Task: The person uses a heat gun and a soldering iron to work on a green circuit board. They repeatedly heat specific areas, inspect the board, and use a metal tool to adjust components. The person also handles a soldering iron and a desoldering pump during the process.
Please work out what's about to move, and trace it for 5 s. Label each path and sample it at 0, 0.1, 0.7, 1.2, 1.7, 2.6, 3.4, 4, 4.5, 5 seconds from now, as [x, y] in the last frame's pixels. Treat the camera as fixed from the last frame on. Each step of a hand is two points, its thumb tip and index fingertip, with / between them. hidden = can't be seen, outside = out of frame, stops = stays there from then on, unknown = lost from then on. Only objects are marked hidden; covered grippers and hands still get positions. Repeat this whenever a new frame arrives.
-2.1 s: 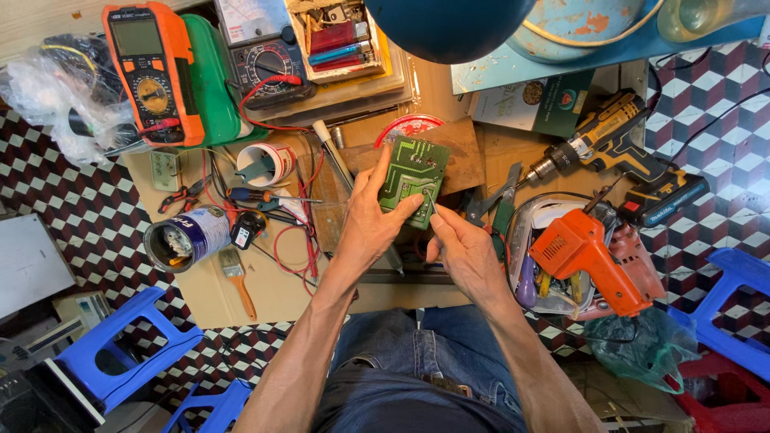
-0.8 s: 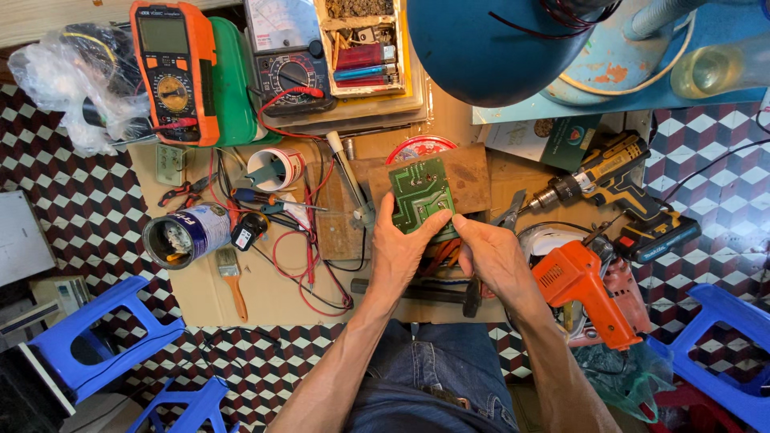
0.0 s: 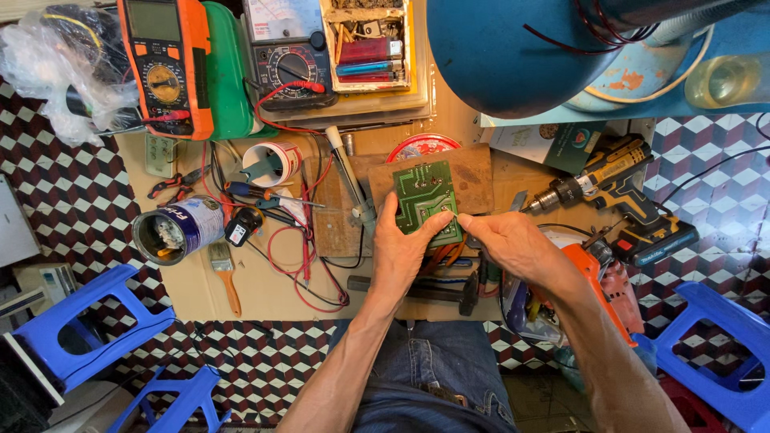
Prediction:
green circuit board: [427, 203] [427, 204] [429, 203] [429, 208] [435, 204] [437, 202] stops
thin metal pick: [457, 218] [457, 217] [457, 214] [456, 217] [469, 189] [462, 188] stops
left hand: [449, 214]/[426, 194] [448, 214]/[426, 194] [449, 217]/[426, 187] [447, 218]/[422, 185] [446, 216]/[405, 162] [457, 197]/[408, 133] [452, 193]/[413, 133] [453, 195]/[412, 133] [449, 191]/[409, 144] [438, 185]/[428, 171]
right hand: [464, 218]/[471, 248] [465, 217]/[473, 243] [470, 216]/[478, 242] [473, 220]/[469, 221] [480, 203]/[473, 185] [468, 203]/[462, 186] [473, 208]/[479, 168] [475, 205]/[479, 162] [471, 202]/[466, 177] [465, 209]/[468, 201]

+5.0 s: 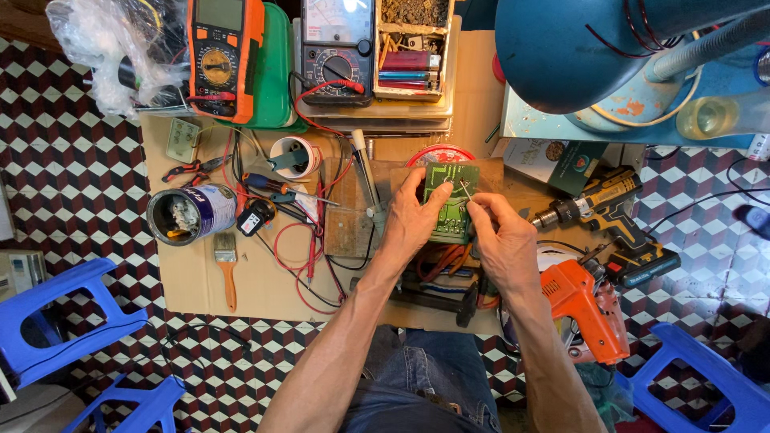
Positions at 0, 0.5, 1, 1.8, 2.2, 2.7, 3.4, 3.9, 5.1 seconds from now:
left hand: [447, 185]/[436, 175] [448, 188]/[439, 184] [445, 189]/[439, 186] [440, 188]/[440, 187] [442, 190]/[440, 187] [451, 200]/[434, 153] [449, 194]/[443, 161] [451, 191]/[443, 158] [451, 188]/[449, 161]
right hand: [472, 207]/[473, 202] [468, 203]/[473, 212] [464, 205]/[473, 219] [455, 204]/[466, 216] [457, 202]/[470, 216] [463, 201]/[488, 204] [466, 195]/[479, 208] [483, 200]/[483, 210] [464, 199]/[471, 220]

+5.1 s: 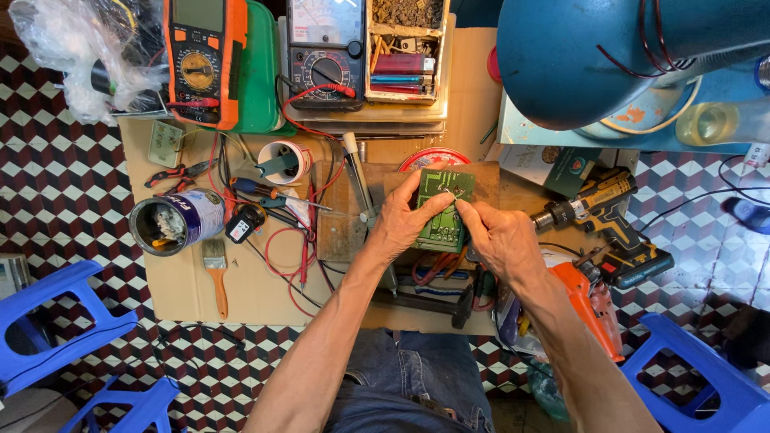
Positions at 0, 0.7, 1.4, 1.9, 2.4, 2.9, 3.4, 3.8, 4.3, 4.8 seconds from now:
thin metal pick: [454, 198] [459, 205] [472, 206] [467, 202] [461, 200] [460, 195] [461, 197] [465, 196] [466, 198] [473, 203]
left hand: [448, 198]/[445, 168] [449, 201]/[447, 172] [456, 195]/[444, 169] [455, 197]/[446, 165] [456, 202]/[447, 169] [457, 199]/[445, 160] [458, 197]/[449, 162] [461, 195]/[448, 165] [461, 193]/[451, 162] [465, 195]/[453, 154]
right hand: [462, 208]/[469, 228] [465, 215]/[472, 231] [479, 212]/[465, 217] [475, 214]/[468, 221] [468, 210]/[465, 213] [467, 205]/[466, 215] [471, 207]/[465, 218] [474, 204]/[466, 213] [470, 208]/[465, 212] [476, 213]/[473, 215]

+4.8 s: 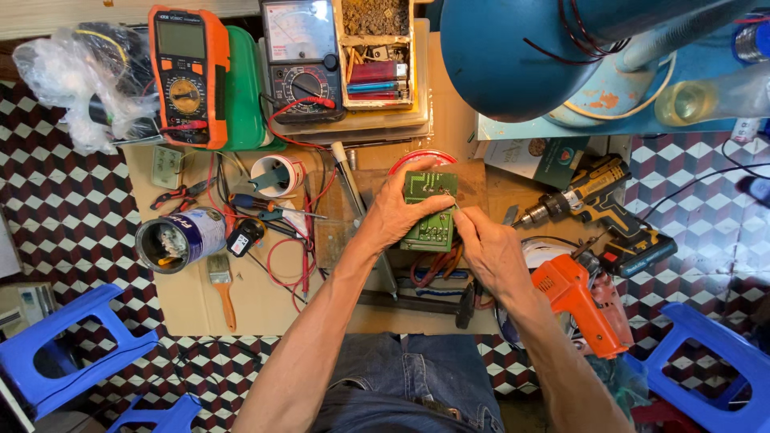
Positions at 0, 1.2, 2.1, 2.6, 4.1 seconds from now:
long gray desoldering pump: [362, 221] [335, 248] [281, 307] [247, 265] [231, 232]
orange soldering gun: [574, 296] [590, 292] [624, 323] [393, 94] [382, 15]
left hand: [445, 200]/[432, 160] [353, 257]/[337, 247] [304, 308]/[297, 296] [272, 275]/[262, 254] [245, 241]/[242, 217]
right hand: [459, 216]/[458, 218] [632, 261]/[654, 265] [610, 347]/[632, 289] [339, 126]/[371, 126] [333, 42]/[370, 38]

